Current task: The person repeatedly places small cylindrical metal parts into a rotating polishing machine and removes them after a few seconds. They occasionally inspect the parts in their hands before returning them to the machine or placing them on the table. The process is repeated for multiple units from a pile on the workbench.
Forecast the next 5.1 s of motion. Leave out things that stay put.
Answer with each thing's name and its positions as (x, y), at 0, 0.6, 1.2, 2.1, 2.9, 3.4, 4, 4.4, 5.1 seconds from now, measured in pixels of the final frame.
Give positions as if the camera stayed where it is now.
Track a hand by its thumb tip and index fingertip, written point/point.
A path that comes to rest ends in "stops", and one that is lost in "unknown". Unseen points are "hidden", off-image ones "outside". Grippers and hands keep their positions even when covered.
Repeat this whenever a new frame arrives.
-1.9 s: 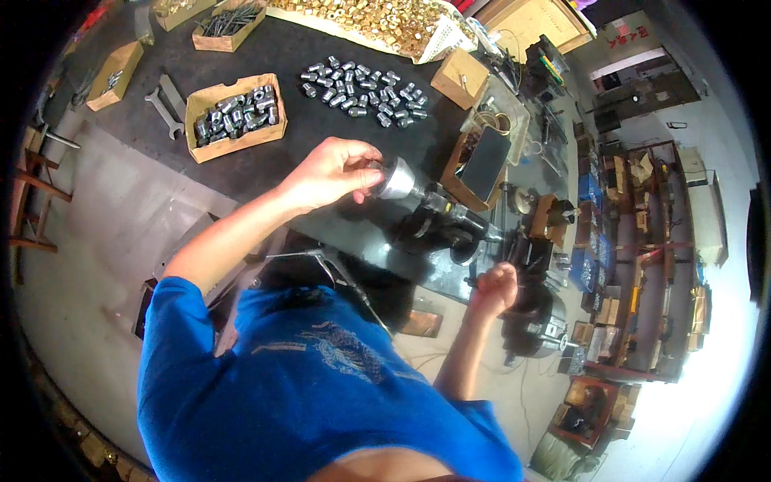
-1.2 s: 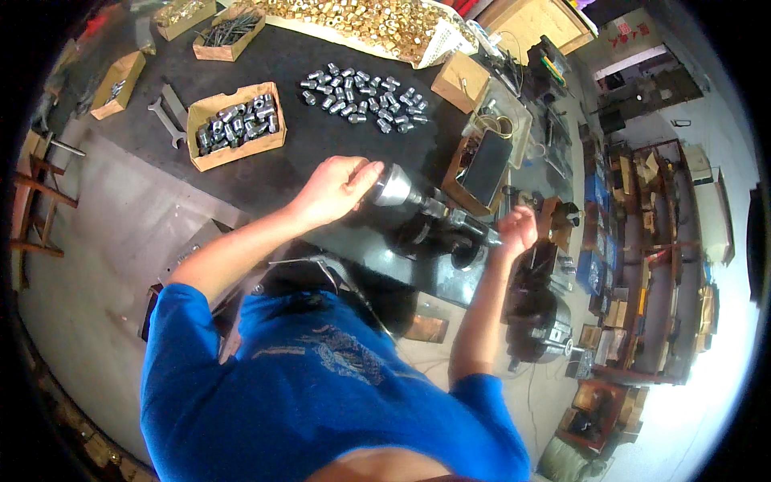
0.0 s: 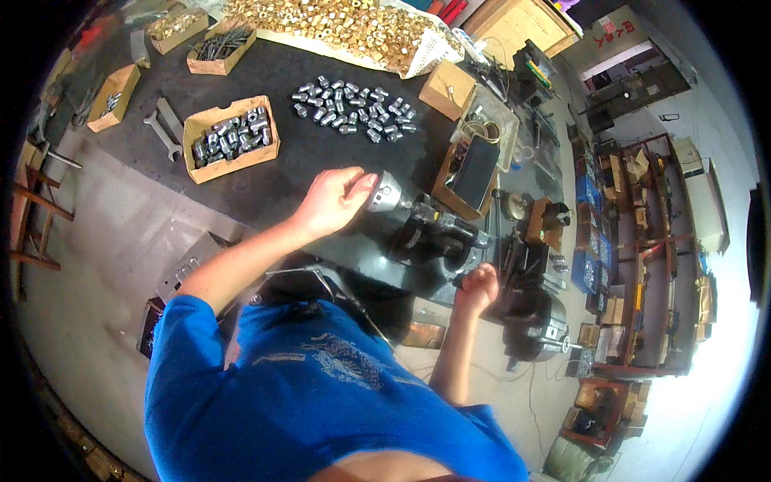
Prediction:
machine hand crank: (466, 272) (467, 266) (467, 267) (466, 267) (465, 265) (489, 229) (470, 258) (496, 242) (465, 263)
small chrome metal fitting: hidden hidden hidden hidden hidden (367, 188) (363, 185) (237, 130) hidden
left hand: (374, 180)/(359, 193) (370, 178)/(356, 196) (371, 179)/(356, 198) (370, 178)/(354, 198) (370, 179)/(356, 198) (369, 173)/(357, 197) (364, 166)/(354, 189) (248, 137)/(245, 130) (343, 138)/(341, 130)
right hand: (491, 270)/(484, 267) (491, 266)/(481, 265) (490, 268)/(480, 266) (491, 268)/(480, 267) (488, 264)/(480, 263) (517, 218)/(509, 215) (493, 245)/(483, 245) (531, 237)/(522, 232) (490, 262)/(480, 260)

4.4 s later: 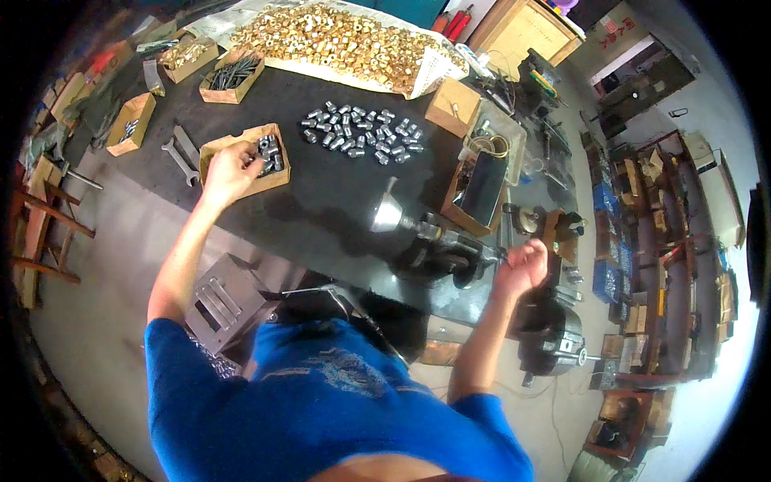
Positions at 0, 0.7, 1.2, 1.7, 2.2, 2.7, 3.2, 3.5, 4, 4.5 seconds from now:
machine hand crank: (506, 257) (478, 279) (481, 281) (482, 289) (510, 267) (482, 274) (478, 284) (479, 278) (478, 284) (479, 286)
small chrome metal fitting: hidden (358, 153) (360, 198) (369, 205) (374, 208) hidden hidden hidden hidden hidden
left hand: (260, 164)/(257, 157) (353, 161)/(351, 154) (355, 194)/(358, 190) (373, 209)/(379, 202) (375, 201)/(375, 207) (377, 201)/(371, 204) (378, 203)/(370, 209) (380, 201)/(365, 216) stops
right hand: (541, 250)/(531, 245) (502, 277)/(492, 276) (502, 280)/(493, 277) (508, 288)/(498, 285) (546, 254)/(535, 251) (502, 264)/(492, 263) (503, 280)/(493, 278) (500, 275)/(492, 273) (501, 281)/(494, 278) (503, 285)/(494, 281)

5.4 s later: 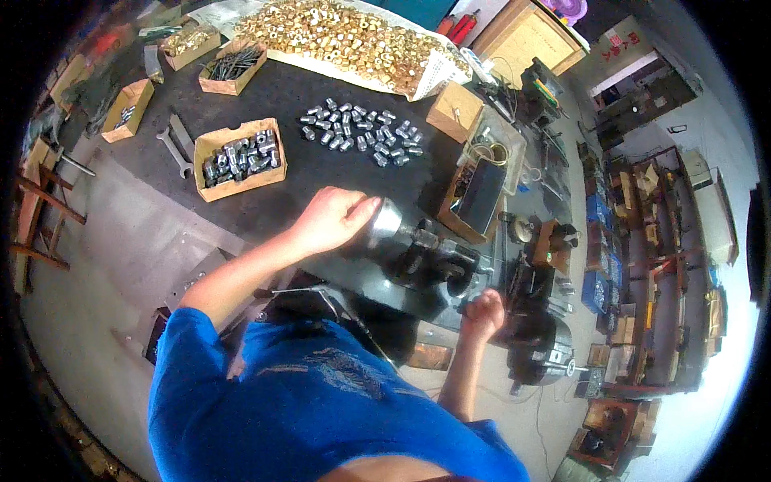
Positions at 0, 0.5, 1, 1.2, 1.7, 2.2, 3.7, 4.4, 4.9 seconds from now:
machine hand crank: (471, 298) (469, 284) (494, 264) (495, 291) (483, 265) (491, 293) (471, 295) (474, 296) (493, 291)
left hand: (377, 203)/(357, 220) (372, 197)/(355, 227) (370, 195)/(360, 223) (370, 200)/(359, 223) (360, 197)/(352, 206) (250, 141)/(252, 129) (364, 208)/(368, 206) (373, 203)/(359, 227) (374, 208)/(373, 213)
right hand: (496, 296)/(488, 292) (488, 276)/(482, 273) (533, 252)/(523, 248) (538, 292)/(526, 284) (501, 254)/(491, 252) (538, 299)/(525, 289) (498, 296)/(487, 292) (501, 294)/(489, 292) (531, 285)/(521, 283)

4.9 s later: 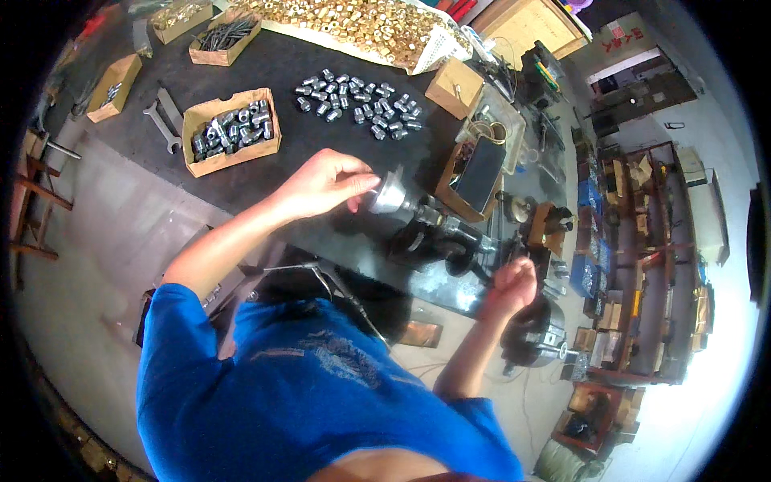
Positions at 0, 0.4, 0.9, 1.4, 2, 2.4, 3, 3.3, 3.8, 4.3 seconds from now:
machine hand crank: (492, 270) (497, 238) (470, 260) (471, 279) (472, 260) (499, 243) (470, 258) (466, 261) stops
small chrome metal fitting: (372, 189) (370, 190) hidden hidden hidden (369, 187) (335, 158) hidden hidden hidden
small chrome metal fitting: hidden hidden hidden hidden hidden hidden hidden hidden (384, 133) (362, 149)
left hand: (375, 182)/(372, 187) (374, 175)/(355, 190) (381, 178)/(365, 190) (376, 175)/(360, 187) (376, 176)/(359, 192) (371, 170)/(353, 193) (330, 155)/(318, 159) (240, 115)/(240, 98) (383, 144)/(379, 129) (358, 149)/(360, 147)
right hand: (529, 266)/(519, 264) (525, 219)/(517, 214) (486, 257)/(479, 258) (500, 275)/(486, 274) (491, 253)/(482, 253) (532, 234)/(524, 230) (491, 253)/(483, 250) (486, 258)/(479, 256) stops

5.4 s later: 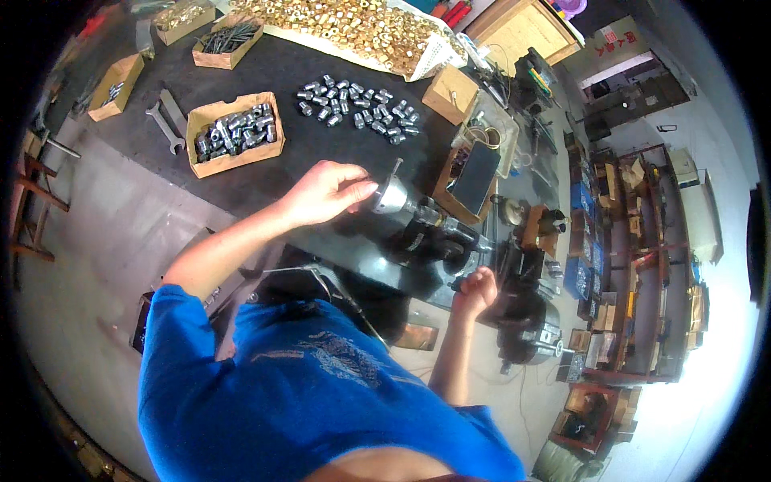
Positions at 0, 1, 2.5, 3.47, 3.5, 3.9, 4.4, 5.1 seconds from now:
machine hand crank: (466, 275) (488, 235) (491, 275) (464, 276) (465, 269) stops
small chrome metal fitting: (396, 139) (396, 139) (396, 139) (396, 139) (396, 139) (399, 138) (385, 140) (371, 186)
left hand: (374, 186)/(363, 198) (377, 188)/(367, 194) (375, 174)/(356, 198) (293, 129)/(290, 116) (309, 136)/(307, 124) (388, 146)/(385, 137) (376, 154)/(374, 148) (369, 186)/(374, 179)
right hand: (494, 272)/(482, 271) (515, 219)/(506, 215) (531, 271)/(518, 267) (494, 278)/(483, 275) (490, 271)/(480, 268) (482, 259)/(476, 256) stops

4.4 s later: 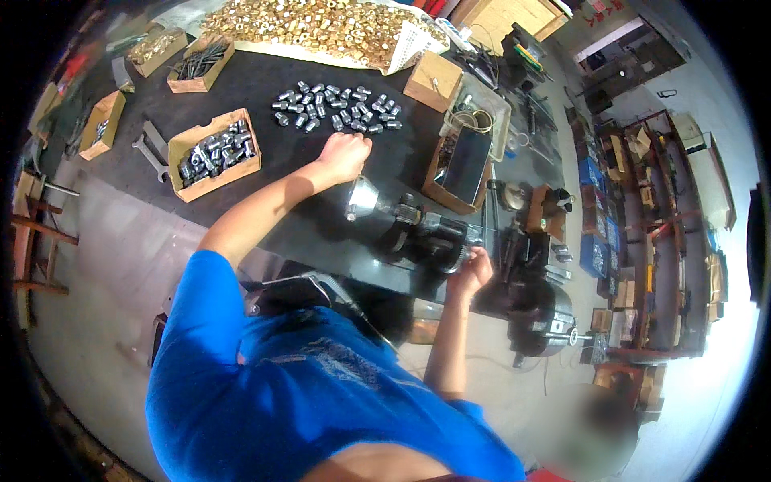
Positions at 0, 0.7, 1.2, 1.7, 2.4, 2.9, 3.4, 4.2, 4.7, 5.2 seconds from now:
machine hand crank: (461, 257) (467, 258) (466, 262) (474, 273) (483, 234) (483, 232) (483, 274) (484, 271) (462, 259) (469, 261)
small chrome metal fitting: (366, 140) (338, 193) (340, 198) (339, 195) hidden hidden (341, 198) hidden hidden hidden
small chrome metal fitting: hidden hidden hidden hidden hidden hidden hidden hidden (349, 113) (344, 192)
left hand: (361, 154)/(358, 149) (344, 191)/(350, 183) (347, 188)/(346, 200) (348, 195)/(355, 184) (354, 181)/(341, 203) (354, 182)/(343, 203) (346, 180)/(337, 206) (235, 146)/(233, 130) (344, 126)/(343, 118) (334, 188)/(344, 181)
right hand: (481, 251)/(476, 247) (486, 251)/(477, 250) (487, 254)/(478, 254) (504, 269)/(493, 268) (492, 223)/(483, 220) (494, 214)/(485, 212) (519, 273)/(506, 271) (523, 276)/(508, 270) (482, 254)/(476, 252) (487, 257)/(479, 254)

